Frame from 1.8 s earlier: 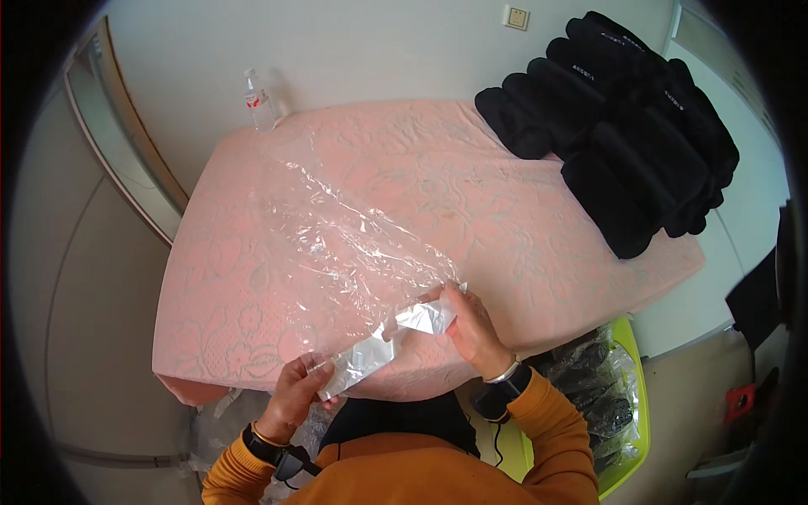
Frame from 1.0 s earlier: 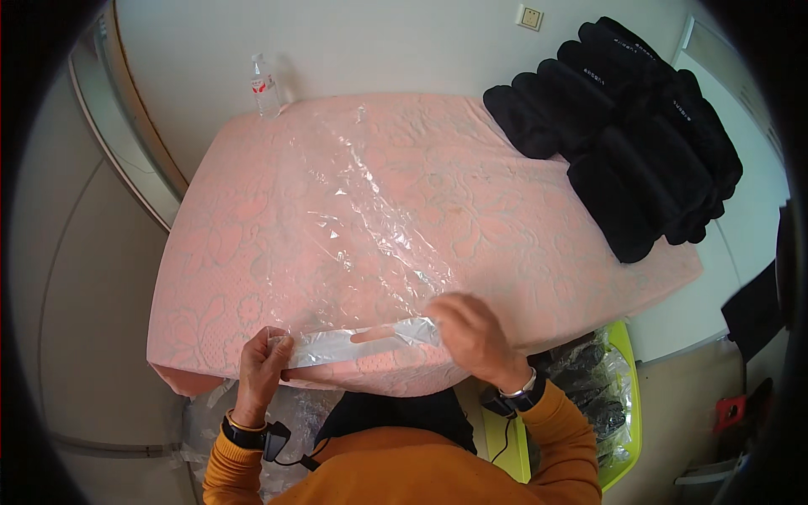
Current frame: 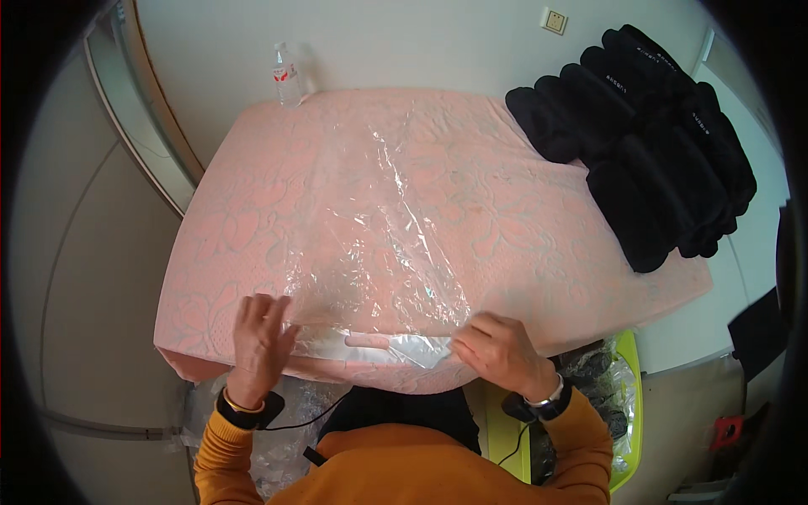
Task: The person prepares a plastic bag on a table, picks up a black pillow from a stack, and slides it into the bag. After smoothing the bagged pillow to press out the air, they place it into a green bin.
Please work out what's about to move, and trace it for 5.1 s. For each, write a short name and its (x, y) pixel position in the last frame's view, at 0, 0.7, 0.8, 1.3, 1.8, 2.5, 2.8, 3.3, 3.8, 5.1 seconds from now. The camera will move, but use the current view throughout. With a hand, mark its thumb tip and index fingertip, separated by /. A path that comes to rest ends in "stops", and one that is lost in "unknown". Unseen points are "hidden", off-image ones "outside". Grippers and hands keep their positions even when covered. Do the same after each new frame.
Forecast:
clear plastic bag with white handle: (371, 234) (391, 228) (387, 235) (401, 249) (418, 238) (433, 253) (434, 262) (416, 263) (420, 255) (398, 236)
left hand: (293, 329)/(292, 297) (335, 364)/(330, 303) (354, 386)/(351, 321) (330, 362)/(343, 346) (288, 331)/(294, 321) (320, 357)/(330, 342) (310, 370)/(318, 353) (307, 369)/(317, 351) (348, 405)/(353, 391) (335, 359)/(327, 343)
right hand: (461, 351)/(457, 342) (446, 368)/(447, 333) (438, 369)/(438, 341) (502, 277)/(512, 248) (513, 277)/(511, 276) (405, 341)/(397, 299) (410, 357)/(410, 307) (525, 301)/(540, 264) (432, 357)/(412, 337) (476, 309)/(474, 298)

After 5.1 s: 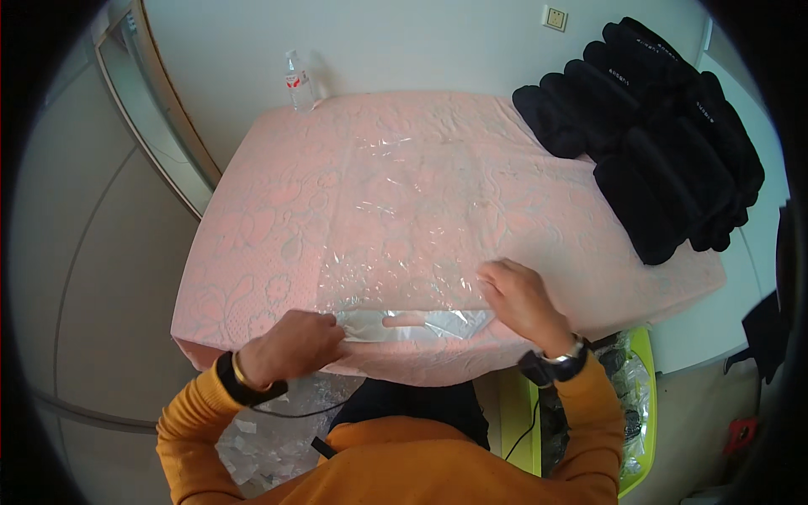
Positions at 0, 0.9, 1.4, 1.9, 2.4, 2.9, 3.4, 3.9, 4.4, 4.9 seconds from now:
clear plastic bag with white handle: (407, 227) (412, 233) (406, 229) (385, 241) (377, 244) (384, 248) (387, 251) (377, 252) (399, 252) (397, 257)
right hand: (483, 298)/(482, 287) (483, 332)/(486, 282) (449, 352)/(464, 293) (489, 335)/(488, 284) (472, 329)/(452, 318) (457, 325)/(459, 282) (452, 340)/(460, 288) (462, 266)/(463, 230) (457, 301)/(469, 250) (485, 232)/(484, 206)

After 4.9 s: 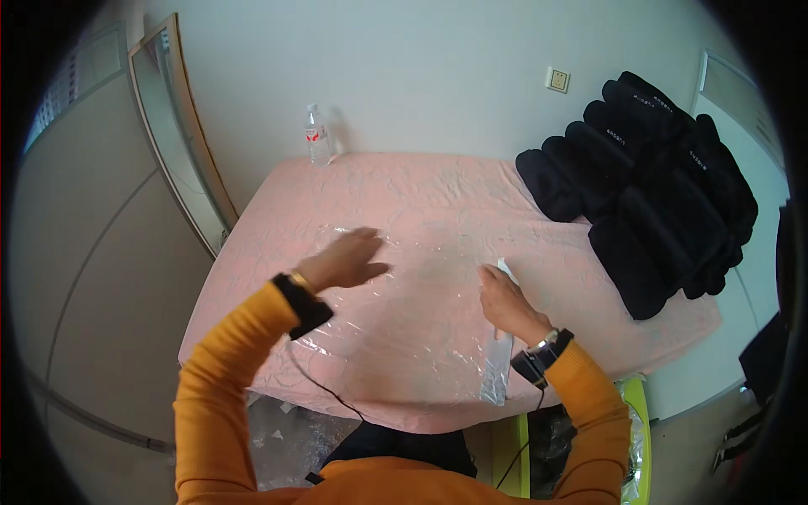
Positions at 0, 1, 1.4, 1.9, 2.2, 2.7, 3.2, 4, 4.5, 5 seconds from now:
clear plastic bag with white handle: (398, 316) (402, 312) (397, 313) (392, 314) (396, 316) (389, 313) (396, 317) (425, 311) (419, 301) (416, 299)
left hand: (389, 271)/(380, 249) (355, 256)/(343, 233) (435, 312)/(440, 275) (456, 290)/(461, 262) (474, 317)/(486, 286) (487, 295)/(485, 259) (455, 295)/(446, 266) (363, 261)/(363, 230) unknown
right hand: (480, 296)/(481, 271) (479, 280)/(503, 259) (453, 357)/(459, 315) unknown

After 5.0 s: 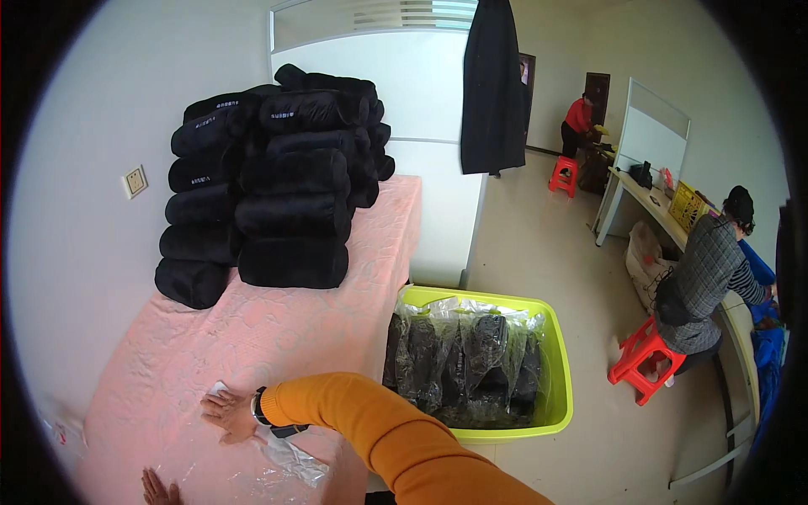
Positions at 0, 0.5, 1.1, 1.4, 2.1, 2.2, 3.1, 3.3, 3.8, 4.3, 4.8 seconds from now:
clear plastic bag with white handle: (225, 470) (221, 479) (216, 473) (211, 475) (212, 468) (212, 467) (213, 469) (209, 469) outside (223, 496) outside
left hand: (174, 486)/(150, 471) (168, 496)/(142, 482) outside outside unknown
right hand: (226, 443)/(207, 415) (229, 457)/(202, 421) (255, 498)/(215, 466) (253, 497)/(213, 465) unknown

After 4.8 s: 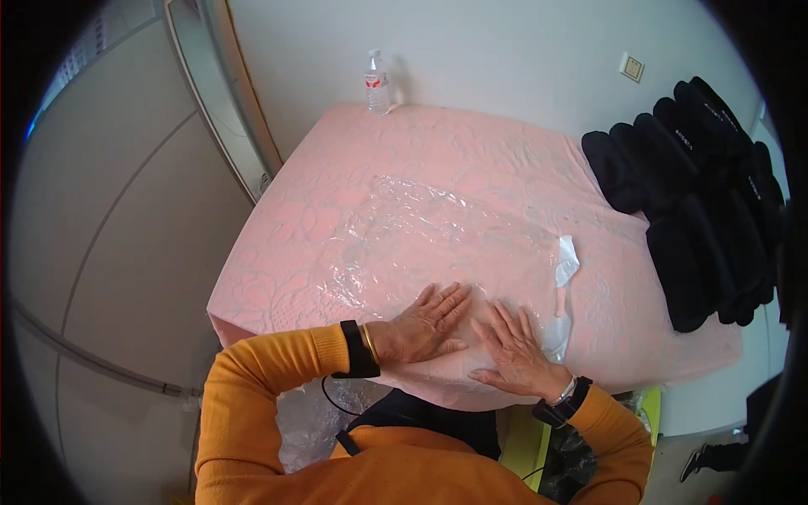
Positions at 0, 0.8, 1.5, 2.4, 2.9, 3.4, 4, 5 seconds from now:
clear plastic bag with white handle: (436, 271) (448, 281) (439, 289) (436, 289) (432, 286) (447, 300) (441, 303) (424, 293)
left hand: (454, 343)/(467, 295) (399, 341)/(404, 292) (388, 345)/(406, 328) (379, 357)/(399, 331) (384, 370)/(395, 326) (489, 288)/(501, 246) (399, 233)/(393, 202) (428, 317)/(427, 272)
right hand: (475, 375)/(476, 321) (506, 378)/(509, 341) (505, 378)/(503, 346) (527, 290)/(545, 253) (527, 288)/(549, 249) (498, 287)/(517, 246) unknown

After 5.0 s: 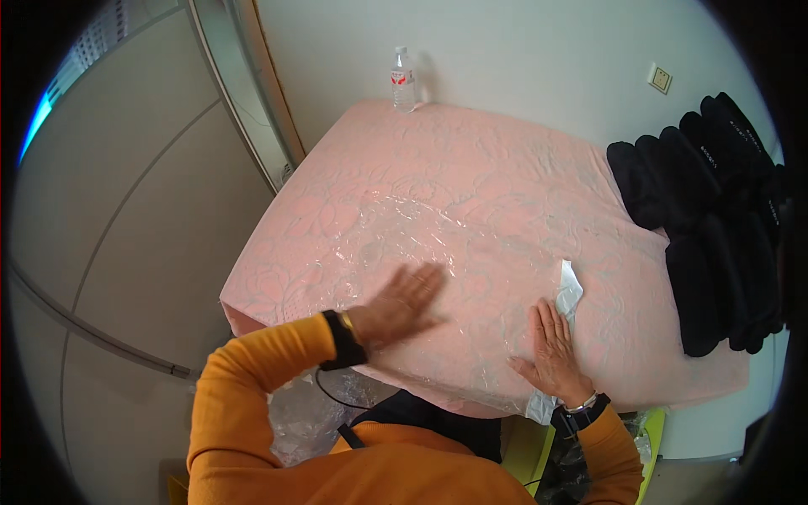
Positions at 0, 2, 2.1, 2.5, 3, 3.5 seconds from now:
clear plastic bag with white handle: (436, 297) (458, 300) stops
left hand: (438, 321)/(440, 275) (413, 358)/(419, 313) (413, 358)/(419, 313) (426, 357)/(430, 307) (376, 327)/(373, 281) (329, 299)/(316, 258)
right hand: (514, 361)/(539, 307) (468, 379)/(490, 336) (480, 377)/(501, 335) (547, 350)/(572, 313) (530, 361)/(554, 320) (549, 358)/(566, 315)

